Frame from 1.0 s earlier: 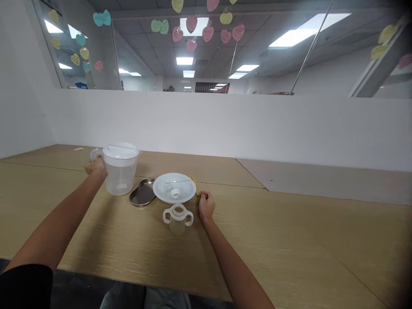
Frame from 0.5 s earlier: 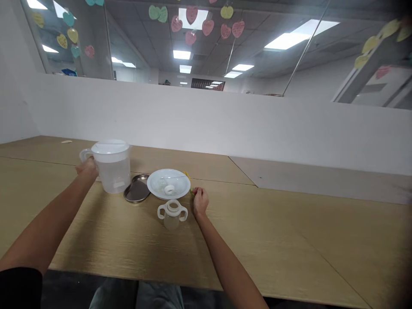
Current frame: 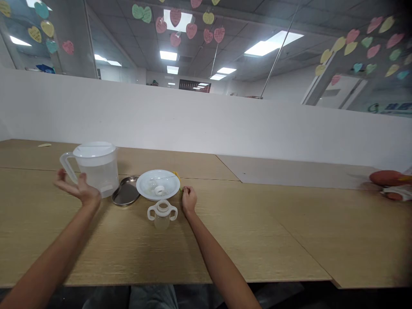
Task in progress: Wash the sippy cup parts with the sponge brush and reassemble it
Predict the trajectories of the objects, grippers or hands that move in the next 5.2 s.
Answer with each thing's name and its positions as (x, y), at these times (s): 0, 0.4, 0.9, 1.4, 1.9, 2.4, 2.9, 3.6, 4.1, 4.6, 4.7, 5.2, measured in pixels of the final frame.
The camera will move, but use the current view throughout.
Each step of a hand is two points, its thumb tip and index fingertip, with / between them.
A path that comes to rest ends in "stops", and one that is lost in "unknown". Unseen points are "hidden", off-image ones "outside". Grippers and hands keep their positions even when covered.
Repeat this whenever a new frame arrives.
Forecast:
yellow sponge brush with green handle: (180, 182) (180, 184) (190, 178) (192, 178) (190, 179) (190, 179) (191, 178) (175, 167) stops
clear straw with white weight: hidden hidden hidden hidden hidden hidden (156, 178) (155, 173) (163, 163) stops
left hand: (123, 169)/(121, 167) (157, 177)/(157, 176) (157, 181)/(156, 180) (153, 187)/(155, 182) (161, 194)/(173, 190) (170, 184)/(173, 176) (164, 165)/(161, 172) (160, 164)/(160, 161) stops
right hand: (186, 188)/(183, 189) (181, 193)/(181, 189) (188, 188)/(191, 184) (190, 188)/(193, 185) (189, 188)/(192, 185) (189, 188)/(192, 186) (190, 188)/(193, 185) (182, 186)/(179, 176) stops

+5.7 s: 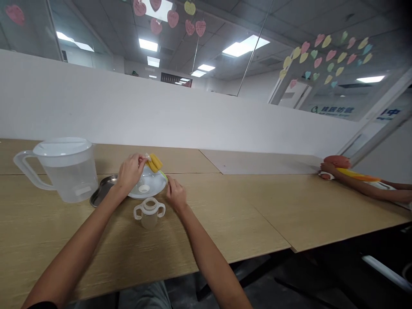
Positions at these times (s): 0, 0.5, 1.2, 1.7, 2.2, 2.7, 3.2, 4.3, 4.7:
clear straw with white weight: (147, 159) (151, 162) (148, 165) (149, 166) (151, 164) (153, 164) (152, 163) (147, 161) (151, 165)
left hand: (147, 159)/(145, 160) (153, 162)/(151, 164) (150, 166)/(148, 168) (150, 166)/(149, 168) (152, 165)/(152, 167) (155, 166)/(154, 167) (151, 166)/(151, 168) (148, 160)/(146, 164) (153, 167)/(152, 166)

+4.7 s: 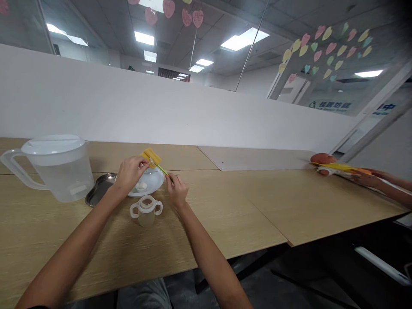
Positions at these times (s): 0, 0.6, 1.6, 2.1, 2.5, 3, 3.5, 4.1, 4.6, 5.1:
yellow sponge brush with green handle: (156, 163) (153, 165) (153, 169) (153, 169) (152, 169) (154, 166) (150, 174) (153, 169) (166, 161) (155, 165)
clear straw with white weight: (148, 163) (136, 155) (111, 181) (101, 191) stops
clear dome cap: hidden hidden hidden hidden (137, 180) (131, 158) (140, 162) (132, 154) (118, 159) (109, 182)
left hand: (150, 165)/(149, 164) (136, 156)/(136, 158) unknown
right hand: (167, 176)/(167, 175) (166, 178)/(166, 176) (165, 180)/(164, 178) (165, 180)/(164, 178) (165, 180)/(164, 178) (165, 178)/(165, 177) (159, 184)/(157, 182) (164, 182)/(163, 186) (170, 177)/(169, 182) (165, 179)/(165, 184)

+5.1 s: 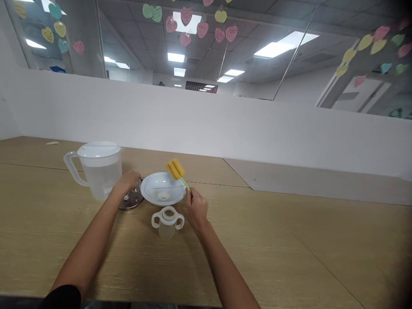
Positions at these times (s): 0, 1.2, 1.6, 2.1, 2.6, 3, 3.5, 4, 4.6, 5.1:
clear silicone nipple: hidden (158, 167) (164, 163) (141, 163) (136, 193) (134, 191) hidden hidden hidden hidden
white screw ring: (164, 197) (164, 197) (164, 197) (164, 197) (164, 197) (164, 194) (166, 167) (169, 166) (156, 166) (134, 194)
left hand: (134, 186)/(141, 181) (161, 168)/(160, 168) (167, 165)/(164, 160) (145, 165)/(142, 165) (137, 195)/(138, 191) (167, 194)/(163, 193) (166, 167)/(166, 170) (172, 170)/(166, 156) (159, 173)/(158, 155) (140, 196)/(141, 189)

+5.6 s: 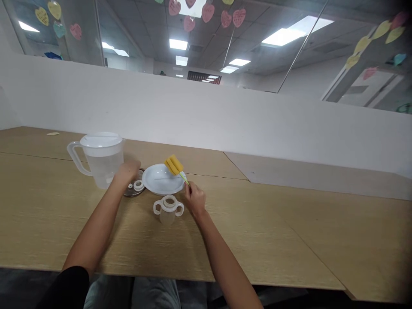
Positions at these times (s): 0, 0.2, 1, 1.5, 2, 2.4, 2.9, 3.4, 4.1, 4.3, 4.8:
yellow sponge brush with green handle: (178, 170) (178, 168) (191, 158) (197, 159) (175, 167) (184, 178) (180, 176) (172, 169) (177, 170) (183, 165) (203, 165)
clear sippy cup body with white handles: (168, 209) (168, 209) (176, 172) (181, 169) (156, 157) (169, 168) (164, 166) (152, 159) (157, 160) (149, 157) (162, 164)
right hand: (186, 183)/(186, 187) (186, 183)/(186, 186) (189, 176)/(186, 185) (193, 172)/(186, 178) (182, 180)/(181, 180) (182, 182)/(183, 179) (185, 176)/(183, 180) (200, 175)/(199, 176) (191, 182)/(191, 183) (197, 181)/(197, 182) (206, 181)/(203, 185)

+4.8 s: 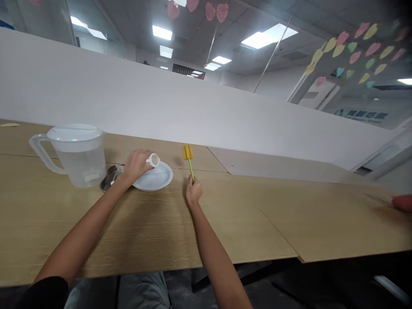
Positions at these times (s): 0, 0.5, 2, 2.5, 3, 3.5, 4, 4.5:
yellow sponge brush with green handle: (189, 160) (183, 165) (171, 176) (170, 180) stops
clear sippy cup body with white handles: (148, 160) (166, 176) (150, 200) stops
clear straw with white weight: (113, 181) (113, 181) (113, 181) (116, 174) (119, 166) (137, 160) (149, 169) (149, 169)
thin wire straw brush: (155, 173) (155, 173) (155, 173) (153, 173) (162, 177) (157, 178) (161, 182) (155, 182)
left hand: (154, 164)/(156, 156) (175, 175)/(174, 158) (123, 169)/(123, 168) (124, 175)/(122, 175) (123, 169)/(122, 167) (131, 157)/(137, 156) (150, 166)/(153, 166) (151, 167)/(154, 166)
right hand: (192, 175)/(189, 180) (188, 180)/(187, 184) (173, 187)/(175, 190) (169, 177)/(169, 170) (177, 170)/(177, 168) (169, 174)/(171, 171) (165, 197)/(159, 193) (153, 206)/(150, 206)

